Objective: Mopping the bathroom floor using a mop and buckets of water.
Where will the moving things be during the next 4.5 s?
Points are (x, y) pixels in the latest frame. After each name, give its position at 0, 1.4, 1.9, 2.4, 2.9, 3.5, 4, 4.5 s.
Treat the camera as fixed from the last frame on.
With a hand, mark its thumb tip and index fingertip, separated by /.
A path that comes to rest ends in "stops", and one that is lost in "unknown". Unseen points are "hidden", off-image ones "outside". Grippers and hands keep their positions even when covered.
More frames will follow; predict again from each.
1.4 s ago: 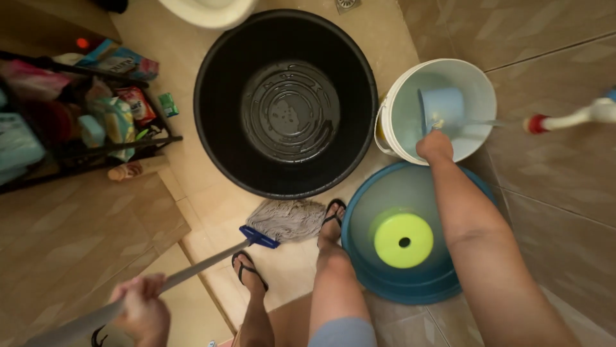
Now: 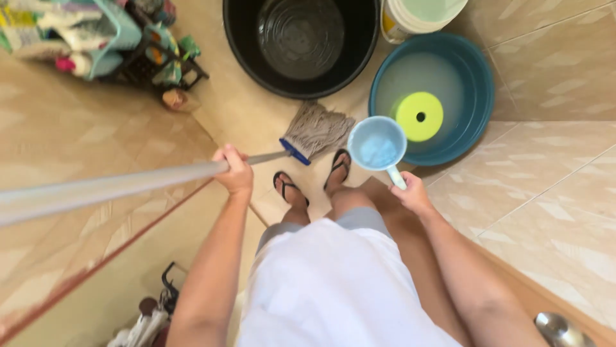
string mop with gray handle: (258, 159) (237, 179) (235, 168) (230, 172) (228, 158) (228, 163) (233, 160) (234, 166)
light blue water dipper: (377, 145) (355, 129) (339, 91) (318, 66) (324, 47) (275, 35) (307, 46) (338, 66)
left hand: (228, 144)/(239, 154) (222, 167)/(228, 179) (218, 158)/(225, 171) (211, 163)/(221, 173) (210, 153)/(220, 163) (207, 163)/(219, 170) (212, 157)/(222, 168) (215, 164)/(225, 174)
right hand: (389, 184)/(393, 181) (372, 168)/(368, 156) (363, 130)/(359, 121) (349, 104)/(342, 93) (354, 88)/(348, 76) (319, 68)/(310, 60) (343, 77)/(334, 69) (367, 100)/(360, 92)

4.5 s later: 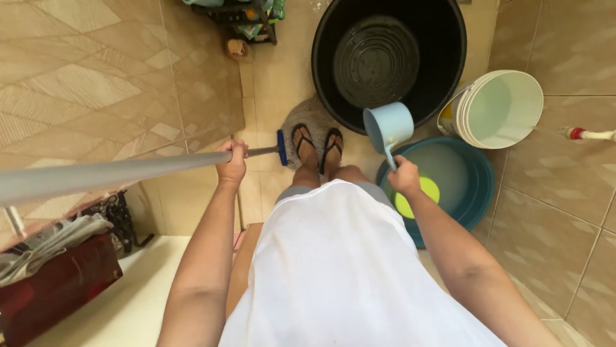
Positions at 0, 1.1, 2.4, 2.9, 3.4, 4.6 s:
string mop with gray handle: (255, 152) (258, 173) (261, 161) (259, 154) (257, 148) (246, 168)
light blue water dipper: (389, 126) (406, 173) (499, 125) (489, 105) (525, 126) (369, 167)
left hand: (241, 141)/(243, 153) (240, 166)/(240, 180) (229, 163)/(235, 166) unknown
right hand: (392, 170)/(391, 159) (397, 213)/(398, 203) (473, 148)/(482, 141) (462, 119)/(460, 125) (490, 157)/(494, 156) (372, 210)/(375, 204)

